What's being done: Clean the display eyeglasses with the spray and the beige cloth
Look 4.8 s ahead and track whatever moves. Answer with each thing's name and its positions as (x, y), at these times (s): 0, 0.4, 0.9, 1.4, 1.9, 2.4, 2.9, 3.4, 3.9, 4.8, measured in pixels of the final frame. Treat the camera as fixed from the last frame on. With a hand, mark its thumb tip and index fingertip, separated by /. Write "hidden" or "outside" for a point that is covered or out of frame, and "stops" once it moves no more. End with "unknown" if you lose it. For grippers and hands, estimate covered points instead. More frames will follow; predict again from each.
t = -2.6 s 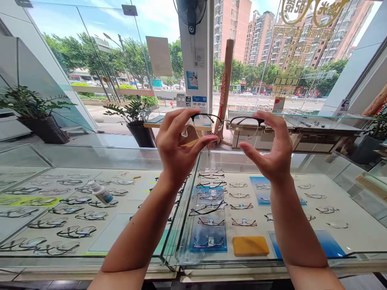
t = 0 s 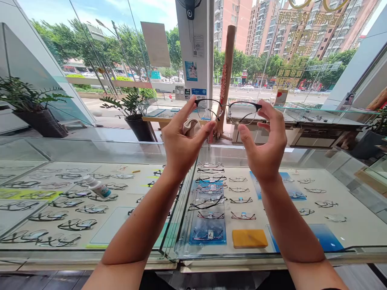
left hand: (214, 126)/(198, 96) (214, 126)/(194, 96) (213, 127)/(190, 95) (210, 123)/(190, 93) (209, 123)/(189, 94) (209, 122)/(189, 94) (212, 129)/(186, 95) (212, 125)/(190, 96) (209, 124)/(189, 96) (211, 122)/(195, 101)
right hand: (242, 128)/(258, 99) (241, 129)/(256, 99) (238, 129)/(252, 101) (239, 129)/(257, 98) (240, 129)/(258, 95) (240, 129)/(256, 97) (237, 131)/(252, 101) (237, 130)/(256, 100) (239, 129)/(254, 98) (242, 128)/(250, 98)

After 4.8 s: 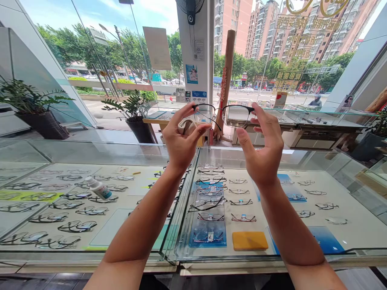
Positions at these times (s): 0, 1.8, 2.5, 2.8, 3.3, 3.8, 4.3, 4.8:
black half-rim eyeglasses: (222, 114) (221, 112) (223, 113) (222, 114) (225, 117) (226, 120) (223, 129) (226, 133)
beige cleaning cloth: (187, 128) (185, 132) (187, 133) (187, 133) (189, 133) (192, 132) (203, 136) (206, 139)
left hand: (212, 124)/(195, 104) (210, 130)/(189, 102) (213, 130)/(191, 102) (210, 129)/(185, 102) (212, 130)/(191, 105) (218, 133)/(199, 105) (222, 138)/(218, 113) (226, 143)/(227, 118)
right hand: (241, 130)/(249, 102) (249, 130)/(256, 100) (262, 121)/(255, 106) (262, 122)/(254, 112) (263, 121)/(251, 110) (263, 121)/(256, 112) (246, 134)/(242, 132) (240, 138)/(238, 142)

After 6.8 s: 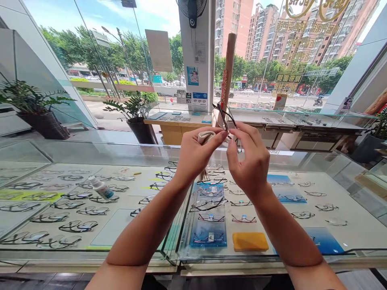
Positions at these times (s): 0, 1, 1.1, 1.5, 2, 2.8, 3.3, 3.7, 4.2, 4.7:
black half-rim eyeglasses: (226, 122) (214, 198) (216, 201) (214, 193) (213, 189) (214, 182) (215, 181) stops
black thin-framed eyeglasses: (212, 182) (212, 182) (212, 182) (212, 182) (212, 182) (212, 182) (212, 182) (212, 182) (225, 201) (252, 152)
beige cleaning cloth: (204, 140) (213, 210) (214, 213) (210, 205) (209, 197) (213, 187) (211, 185) (210, 183) (210, 181) (216, 146)
left hand: (233, 134)/(226, 135) (211, 218)/(208, 219) (210, 221)/(208, 223) (209, 211)/(207, 212) (208, 201)/(207, 203) (214, 196)/(213, 190) (212, 192)/(211, 189) (210, 190)/(209, 188) (212, 189)/(211, 188) (238, 145)/(229, 147)
right hand: (234, 141)/(226, 131) (253, 165)/(258, 174) (251, 166)/(256, 174) (249, 166)/(255, 174) (249, 166)/(255, 174) (247, 166)/(253, 174) stops

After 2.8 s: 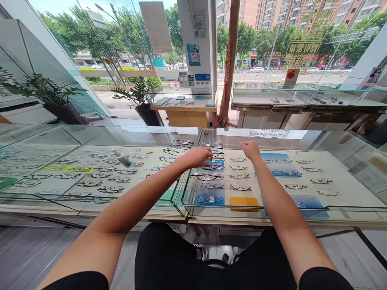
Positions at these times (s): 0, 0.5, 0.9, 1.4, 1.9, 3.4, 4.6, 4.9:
black thin-framed eyeglasses: (212, 167) (212, 167) (212, 167) (210, 162) (215, 107) (184, 78) (184, 82) (182, 77)
beige cleaning cloth: (209, 160) (209, 159) (208, 157) (207, 154) (201, 111) (169, 86) (164, 84) (172, 91)
left hand: (210, 166)/(210, 162) (209, 164)/(208, 162) (207, 163)/(207, 161) (208, 160)/(207, 160) (222, 116)/(216, 119) (209, 100)/(206, 108) (202, 92)/(197, 102) (211, 102)/(206, 108)
right hand: (241, 143)/(247, 149) (241, 143)/(246, 148) (240, 143)/(247, 148) (240, 142)/(247, 148) (239, 141)/(247, 147) (214, 102)/(216, 110) (220, 114)/(222, 109) (200, 118)/(202, 104)

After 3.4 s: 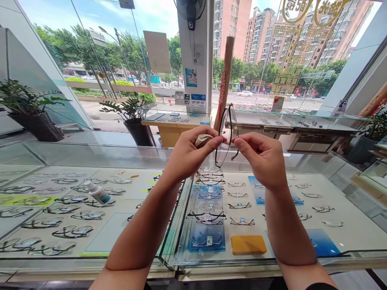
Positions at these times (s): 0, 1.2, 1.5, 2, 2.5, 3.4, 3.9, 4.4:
black thin-framed eyeglasses: (226, 135) (212, 128) (223, 132) (226, 144) (230, 154) (239, 158) (225, 165) (215, 171)
beige cleaning cloth: (202, 143) (196, 139) (205, 148) (174, 193) (177, 221) stops
small white spray bottle: (97, 193) (97, 193) (97, 193) (97, 193) (97, 193) (162, 156) (196, 172) (197, 173)
left hand: (228, 138)/(220, 144) (219, 128)/(209, 136) (229, 140)/(221, 144) (192, 163)/(200, 156) (185, 195)/(185, 184) (175, 156)/(170, 157) (192, 155)/(200, 175) (199, 160)/(200, 178)
right hand: (233, 140)/(231, 147) (231, 147)/(232, 141) (212, 154)/(214, 137) (218, 156)/(212, 147) (222, 161)/(216, 157) (236, 157)/(231, 161) (220, 165)/(217, 173) (213, 173)/(211, 183)

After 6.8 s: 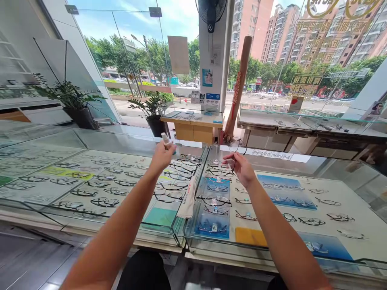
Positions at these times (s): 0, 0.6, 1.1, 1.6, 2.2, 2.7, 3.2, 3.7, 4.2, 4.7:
black thin-framed eyeglasses: (235, 157) (236, 155) (235, 153) (234, 154) (239, 152) (234, 153) (229, 154) (231, 153) (229, 152) (226, 152)
beige cleaning cloth: (187, 200) (187, 200) (187, 200) (190, 201) (214, 155) (218, 173) (223, 174) (224, 173) (222, 171) (221, 172)
small white spray bottle: (167, 144) (133, 163) stops
left hand: (175, 146)/(172, 145) (140, 165)/(127, 159) (196, 168)/(194, 160) (195, 183)/(191, 184) (215, 143)/(211, 148) (223, 156)/(223, 166) (226, 157)/(228, 167) (230, 165)/(230, 167) (231, 165)/(230, 160) (229, 160)/(227, 166)
right hand: (233, 152)/(229, 158) (232, 153)/(229, 158) (233, 153)/(230, 158) (231, 153)/(228, 158) (238, 152)/(235, 159) (235, 152)/(231, 158) (230, 154)/(225, 158) (231, 153)/(225, 156) (228, 154)/(221, 155) (226, 156)/(216, 159)

